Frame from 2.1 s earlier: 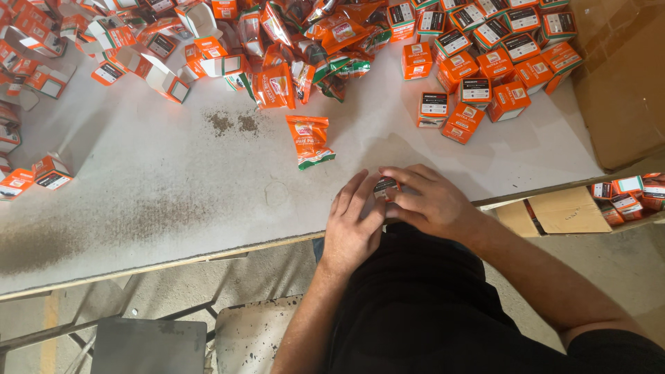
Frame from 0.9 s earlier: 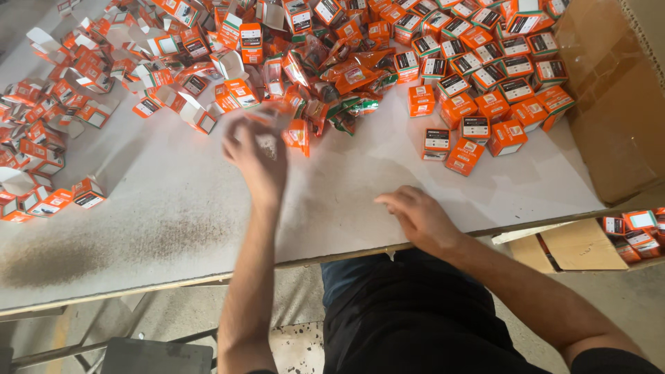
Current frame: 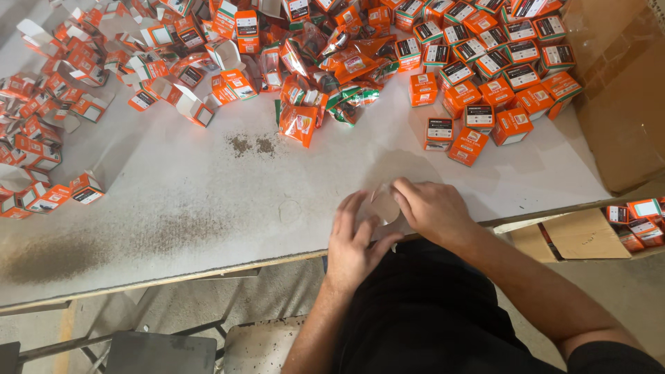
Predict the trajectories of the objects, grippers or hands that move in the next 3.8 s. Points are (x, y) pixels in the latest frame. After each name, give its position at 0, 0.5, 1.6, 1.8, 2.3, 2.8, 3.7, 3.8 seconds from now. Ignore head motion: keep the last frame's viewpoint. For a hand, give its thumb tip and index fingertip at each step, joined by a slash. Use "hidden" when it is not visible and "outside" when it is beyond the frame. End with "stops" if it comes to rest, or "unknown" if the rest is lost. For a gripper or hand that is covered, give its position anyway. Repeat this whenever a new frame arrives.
orange and green plastic pouch: (414, 202) (418, 199) (379, 206) (374, 198) hidden hidden hidden hidden
small orange carton: (380, 207) (380, 199) (378, 201) (379, 194) (380, 199) (387, 212) (404, 189) (464, 116)
left hand: (391, 229)/(374, 214) (388, 220)/(370, 186) (386, 221)/(366, 198) (386, 228)/(381, 204) (384, 225)/(381, 206) (386, 224)/(367, 208) (386, 233)/(383, 210) (376, 225)/(369, 199)
right hand: (394, 198)/(397, 184) (422, 212)/(427, 183) (385, 222)/(379, 195) (388, 222)/(383, 193) (395, 214)/(386, 199) (398, 225)/(382, 205) (418, 197)/(407, 187) (462, 134)/(463, 121)

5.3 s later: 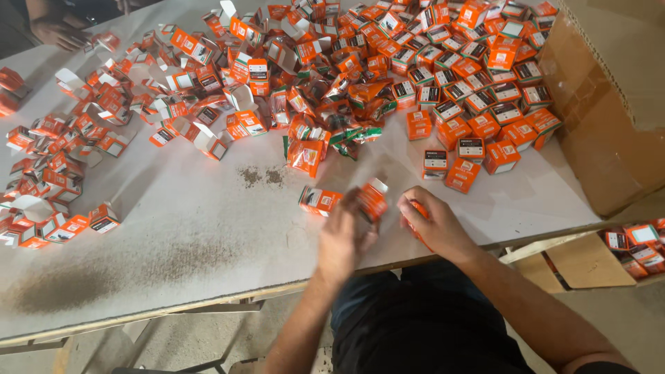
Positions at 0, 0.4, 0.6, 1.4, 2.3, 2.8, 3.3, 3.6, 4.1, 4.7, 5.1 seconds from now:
small orange carton: (372, 199) (376, 220) (380, 227) (381, 219) (383, 221) (380, 224) (383, 221) (379, 222) (388, 234) stops
orange and green plastic pouch: (417, 215) (418, 217) (420, 218) (423, 221) (388, 228) (385, 232) (387, 225) hidden hidden hidden hidden
left hand: (377, 223)/(359, 196) (378, 250)/(379, 220) (368, 250)/(380, 229) (387, 239)/(373, 209) (393, 240)/(377, 212) (391, 243)/(375, 221) (385, 244)/(380, 225) (387, 245)/(381, 231) (389, 247)/(371, 229) (384, 251)/(384, 237) (388, 248)/(384, 236)
right hand: (404, 203)/(399, 203) (389, 243)/(384, 233) (393, 224)/(394, 216) (417, 235)/(423, 204) (387, 215)/(384, 207) (390, 239)/(385, 216) (391, 238)/(387, 211) (393, 234)/(387, 221) (395, 243)/(386, 227) (402, 245)/(389, 235) (405, 242)/(401, 233)

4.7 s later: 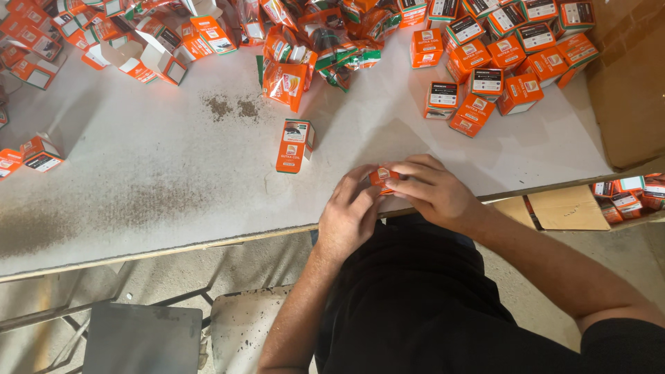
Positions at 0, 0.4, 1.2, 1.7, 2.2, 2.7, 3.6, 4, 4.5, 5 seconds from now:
small orange carton: (383, 180) (386, 177) (385, 173) (440, 126) hidden hidden hidden hidden hidden hidden
small orange carton: (295, 145) (295, 145) (295, 145) (295, 145) (314, 153) (337, 167) (379, 169) (377, 162) (367, 171) (376, 168)
orange and green plastic pouch: hidden hidden hidden hidden hidden (402, 138) (408, 151) (420, 158) (378, 171) (379, 170)
left hand: (378, 201)/(381, 186) (384, 197)/(380, 184) (380, 198)/(386, 185) (311, 179)/(329, 156) (309, 153)/(310, 139) (344, 190)/(331, 161) (377, 193)/(365, 182) (376, 180)/(362, 152) (379, 184)/(365, 149) (383, 187)/(369, 156)
right hand: (400, 194)/(387, 183) (403, 191)/(400, 181) (403, 188)/(398, 179) (440, 151)/(442, 137) (356, 73)/(353, 54) (387, 171)/(390, 148) (395, 152)/(400, 139) (415, 179)/(411, 147) (401, 190)/(380, 170) (390, 176)/(379, 162)

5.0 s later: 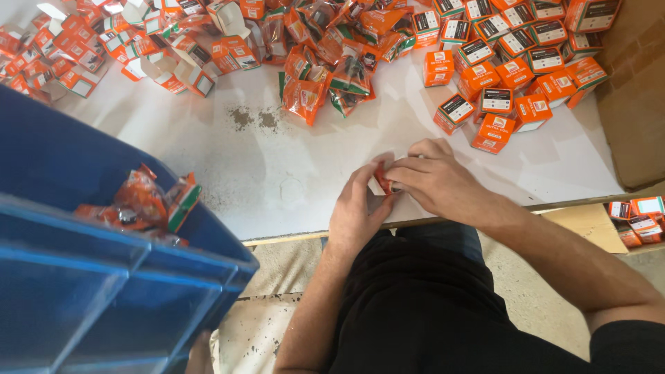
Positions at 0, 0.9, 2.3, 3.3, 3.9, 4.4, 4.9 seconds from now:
small orange carton: (387, 181) (390, 175) (388, 183) (496, 48) stops
orange and green plastic pouch: hidden hidden hidden (252, 258) (255, 268) (371, 154) (382, 174)
left hand: (393, 199)/(380, 169) (390, 191)/(390, 174) (393, 201)/(390, 195) (276, 232)/(233, 218) (255, 239)/(219, 205) outside outside
right hand: (400, 189)/(390, 175) (400, 187)/(404, 155) (407, 202)/(398, 186) (357, 203)/(352, 198) (261, 275)/(249, 266) (370, 191)/(364, 155) (376, 182)/(374, 171)

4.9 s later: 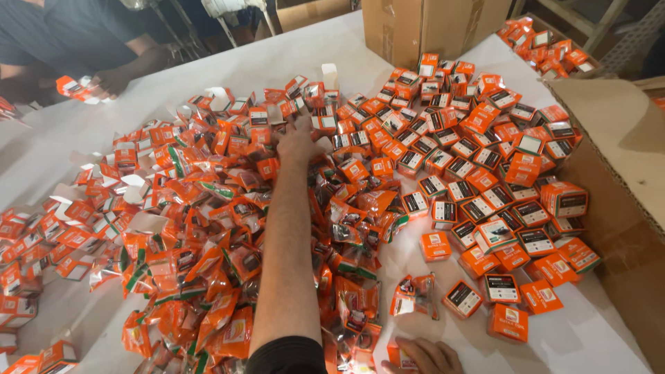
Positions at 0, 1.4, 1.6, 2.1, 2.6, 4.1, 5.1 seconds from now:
orange and green plastic pouch: (401, 356) outside outside outside outside outside hidden
small orange carton: hidden (402, 255) (408, 300) outside outside outside outside
left hand: (326, 147)/(309, 119) (385, 273)/(390, 263) outside outside outside outside outside
right hand: (396, 364)/(393, 354) (461, 367)/(447, 357) outside outside outside outside outside

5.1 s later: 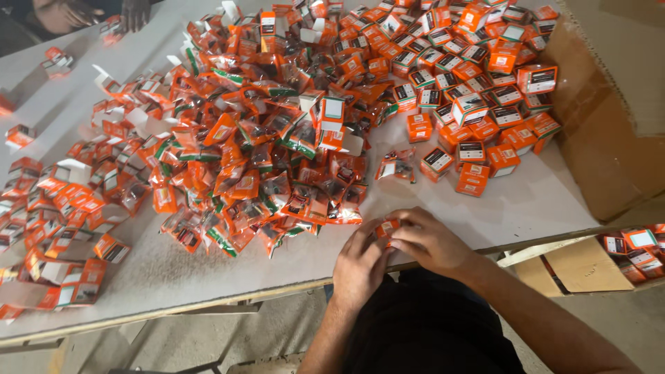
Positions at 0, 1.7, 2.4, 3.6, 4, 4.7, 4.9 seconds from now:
small orange carton: (331, 111) (331, 111) (361, 199) (365, 236) (383, 238) (398, 249) (396, 248)
orange and green plastic pouch: (397, 166) (397, 166) hidden (394, 226) (429, 218) (418, 249) (424, 241)
small orange carton: hidden (284, 62) (397, 75) stops
left hand: (390, 250)/(386, 234) (240, 62)/(209, 32) (339, 195)/(349, 157) (386, 245)/(357, 221) (400, 252)/(371, 226) (415, 272)/(391, 236) (388, 265)/(391, 244)
right hand: (396, 245)/(392, 236) (443, 169)/(456, 147) (358, 184)/(344, 120) (400, 237)/(385, 220) (411, 218)/(423, 214) (404, 246)/(406, 231) (412, 239)/(413, 232)

